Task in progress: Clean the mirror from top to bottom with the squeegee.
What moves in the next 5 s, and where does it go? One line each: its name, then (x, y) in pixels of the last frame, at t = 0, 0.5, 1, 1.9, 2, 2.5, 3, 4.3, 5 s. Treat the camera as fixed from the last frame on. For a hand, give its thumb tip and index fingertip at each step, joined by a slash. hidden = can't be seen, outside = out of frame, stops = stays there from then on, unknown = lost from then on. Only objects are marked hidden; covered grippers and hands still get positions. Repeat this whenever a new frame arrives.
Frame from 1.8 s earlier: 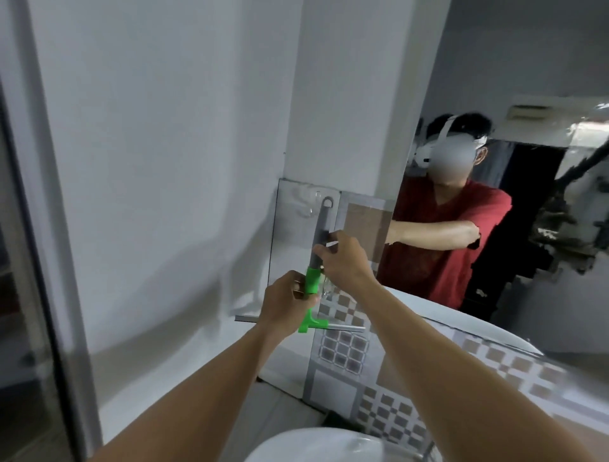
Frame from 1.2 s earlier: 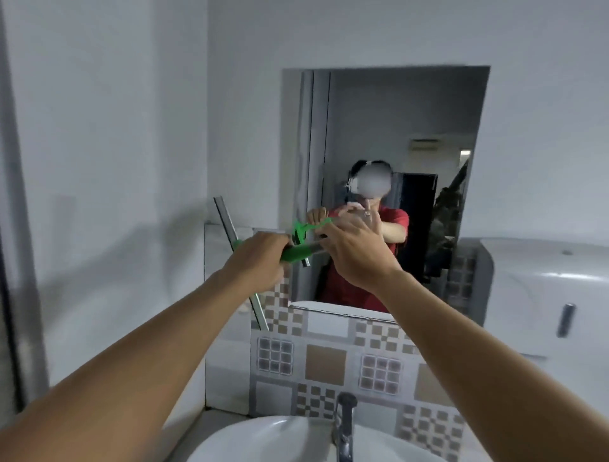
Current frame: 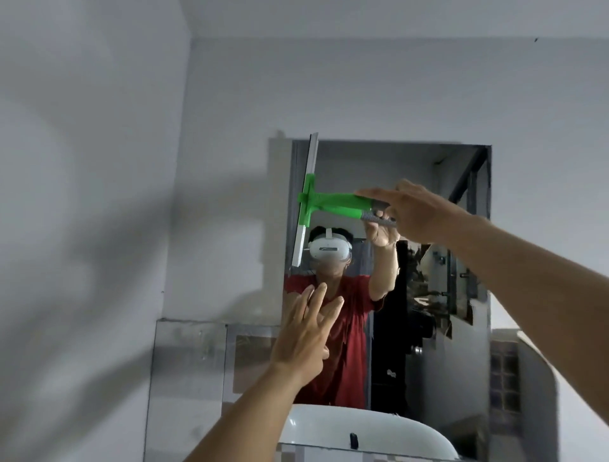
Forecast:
green and gray squeegee: (347, 203) (353, 200) (415, 210) (443, 281) (429, 290) (346, 286) (400, 297) (377, 382) (345, 382)
left hand: (324, 341)/(340, 291) (318, 341)/(339, 295) (318, 352)/(336, 298) (316, 365)/(323, 319) (317, 366)/(324, 320) (309, 384)/(314, 333) (309, 386)/(308, 341) (324, 267)/(331, 229) (324, 267)/(331, 229)
right hand: (392, 209)/(357, 187) (403, 208)/(363, 183) (454, 243)/(434, 204) (433, 331)/(457, 277) (412, 331)/(444, 289) (354, 334)/(359, 282) (457, 346)/(418, 292) (341, 415)/(387, 389) (376, 450)/(355, 382)

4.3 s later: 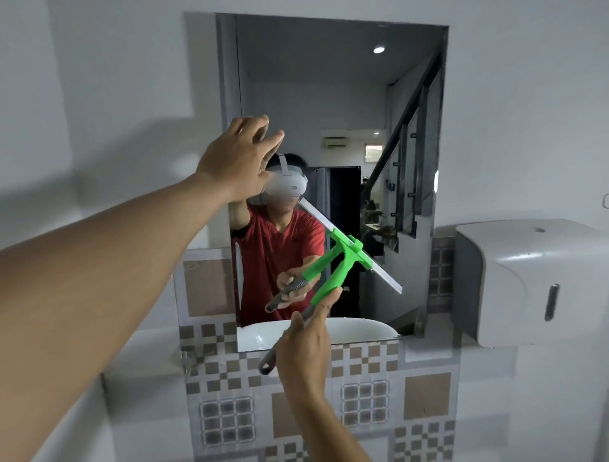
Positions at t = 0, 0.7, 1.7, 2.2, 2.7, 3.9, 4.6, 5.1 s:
green and gray squeegee: (331, 283) (300, 287) (397, 304) (358, 328) (295, 329) (371, 339) (393, 372) (391, 382)
left hand: (271, 178)/(276, 133) (271, 177)/(276, 133) (273, 223)/(274, 176) (273, 222)/(275, 175) (271, 219)/(274, 176) (288, 270)/(290, 227) (304, 290)/(307, 248) (304, 290)/(307, 248)
right hand: (299, 316)/(340, 287) (331, 339)/(309, 285) (404, 365)/(411, 308) (335, 368)/(373, 328) (308, 387)/(307, 332) (415, 375)/(384, 335) (411, 432)/(410, 378) (398, 451)/(409, 390)

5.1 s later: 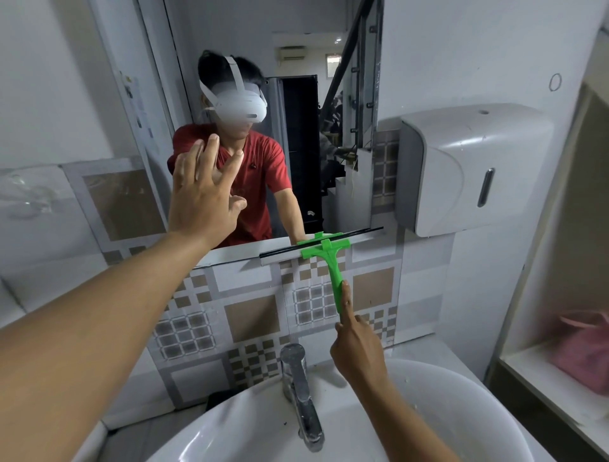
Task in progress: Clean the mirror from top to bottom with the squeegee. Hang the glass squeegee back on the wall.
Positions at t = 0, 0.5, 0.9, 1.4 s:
green and gray squeegee: (337, 279) (349, 299) (382, 300) (379, 308)
left hand: (240, 199)/(236, 149) (238, 200)/(235, 152) (266, 213)/(261, 173) (348, 311)/(364, 277)
right hand: (343, 334)/(351, 282) (358, 356)/(365, 300) (398, 347)/(393, 306) (434, 329)/(419, 321)

